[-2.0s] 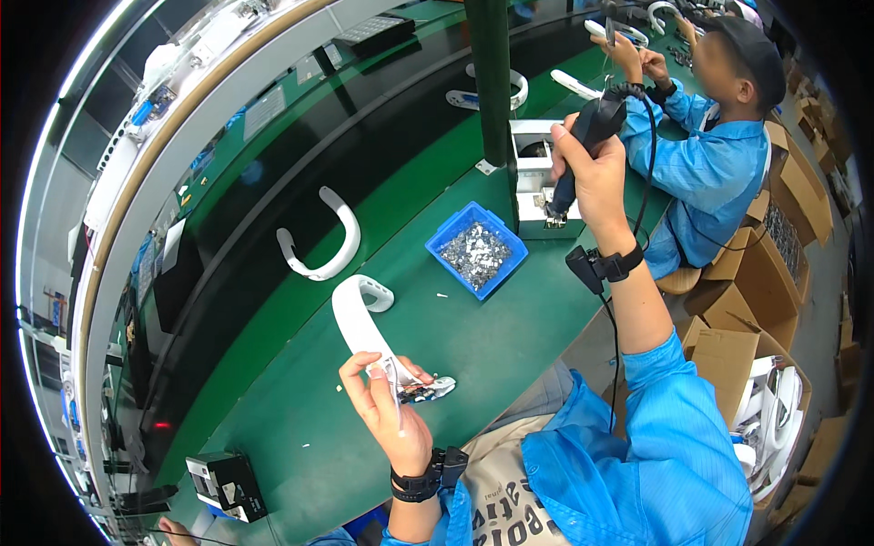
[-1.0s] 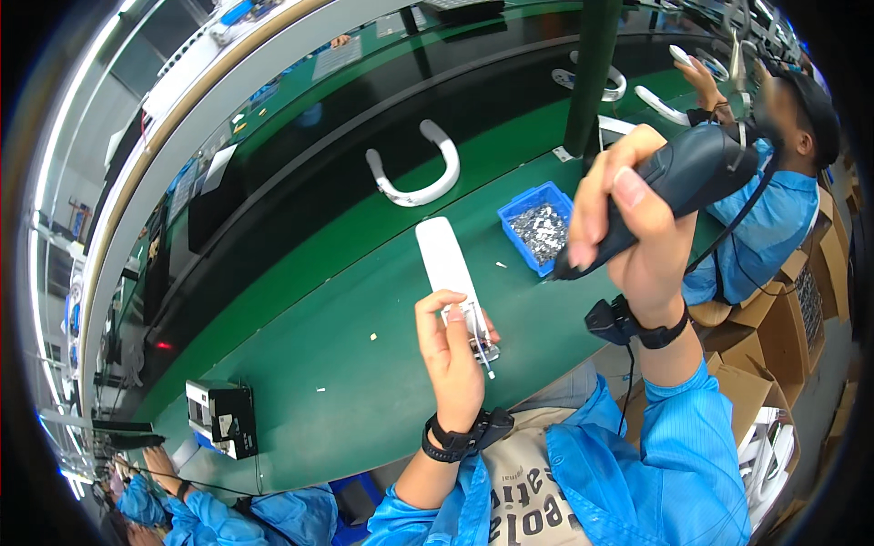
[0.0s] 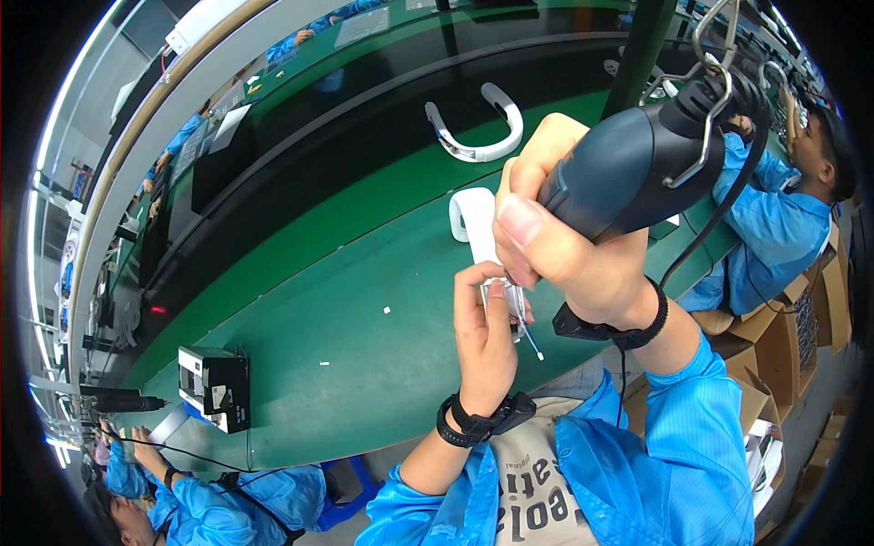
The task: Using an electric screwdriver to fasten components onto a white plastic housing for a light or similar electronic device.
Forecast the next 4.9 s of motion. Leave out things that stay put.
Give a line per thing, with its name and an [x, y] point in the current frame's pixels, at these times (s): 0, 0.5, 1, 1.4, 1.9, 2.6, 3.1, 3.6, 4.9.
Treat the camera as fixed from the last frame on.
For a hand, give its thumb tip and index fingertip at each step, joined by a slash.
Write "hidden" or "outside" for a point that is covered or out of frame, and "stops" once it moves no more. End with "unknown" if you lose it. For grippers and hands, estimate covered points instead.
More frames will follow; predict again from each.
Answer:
white curved plastic housing: [483, 240] [488, 240] [489, 240] [489, 239] [479, 235] [503, 246] [480, 252] [497, 245] [507, 235]
black electric screwdriver: [621, 175] [618, 175] [625, 176] [620, 179] [606, 243] [745, 216] [719, 164] [742, 193] [640, 224]
left hand: [495, 282]/[501, 269] [499, 283]/[506, 270] [499, 283]/[507, 272] [501, 281]/[508, 269] [496, 288]/[501, 273] [503, 281]/[510, 270] [478, 286]/[484, 276] [510, 290]/[503, 273] [525, 288]/[519, 266]
right hand: [503, 211]/[527, 206] [513, 205]/[536, 201] [516, 203]/[543, 199] [515, 208]/[538, 201] [479, 265]/[504, 248] [585, 213]/[606, 218] [682, 144]/[680, 160] [711, 165]/[707, 174] [602, 209]/[612, 207]

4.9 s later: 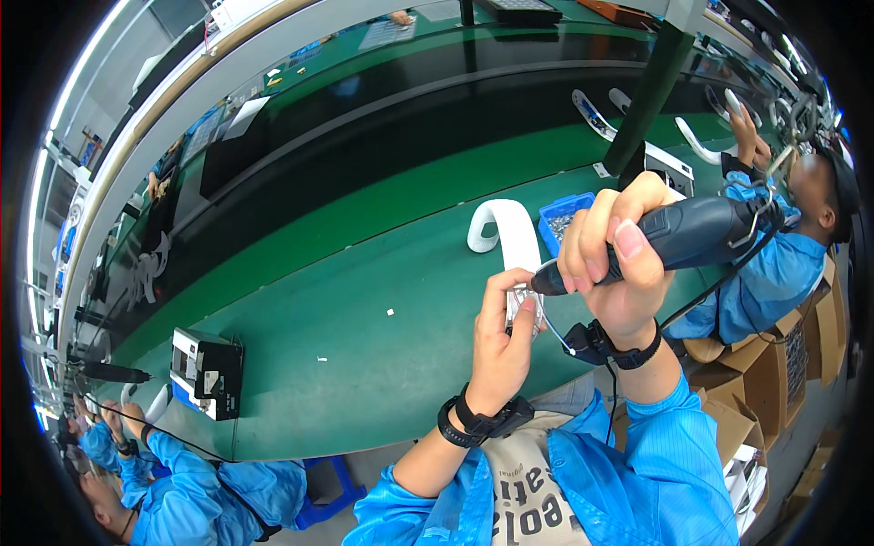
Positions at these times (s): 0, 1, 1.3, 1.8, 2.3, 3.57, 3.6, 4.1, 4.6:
white curved plastic housing: [519, 248] [513, 264] [472, 219] [407, 233] [434, 253] [446, 246] stops
black electric screwdriver: [655, 240] [675, 280] [664, 243] [700, 233] [661, 179] stops
left hand: [532, 300]/[528, 279] [528, 311]/[509, 274] [477, 262]/[461, 234] [419, 277]/[420, 233] [447, 318]/[441, 257] [461, 329]/[458, 270] [461, 328]/[457, 269] [466, 328]/[459, 266] [469, 323]/[461, 269]
right hand: [615, 230]/[623, 230] [638, 243]/[643, 243] [646, 214]/[648, 216] [671, 261]/[699, 233] [495, 322]/[490, 300] [474, 307]/[473, 296] [474, 306]/[472, 295] [470, 308]/[466, 297] [471, 311]/[464, 299]

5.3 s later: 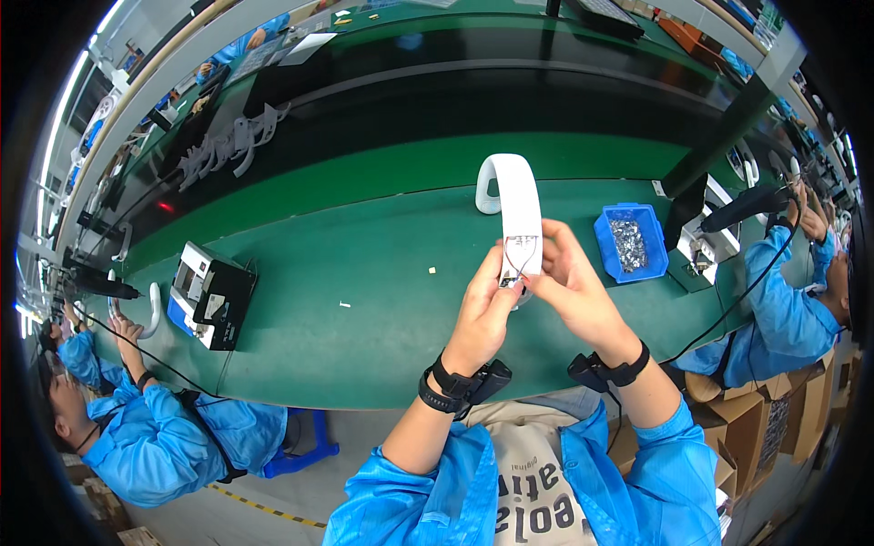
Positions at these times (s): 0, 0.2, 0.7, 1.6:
right hand: [526, 278]/[522, 231] [523, 277]/[509, 238] [523, 280]/[513, 241] [528, 283]/[507, 290]

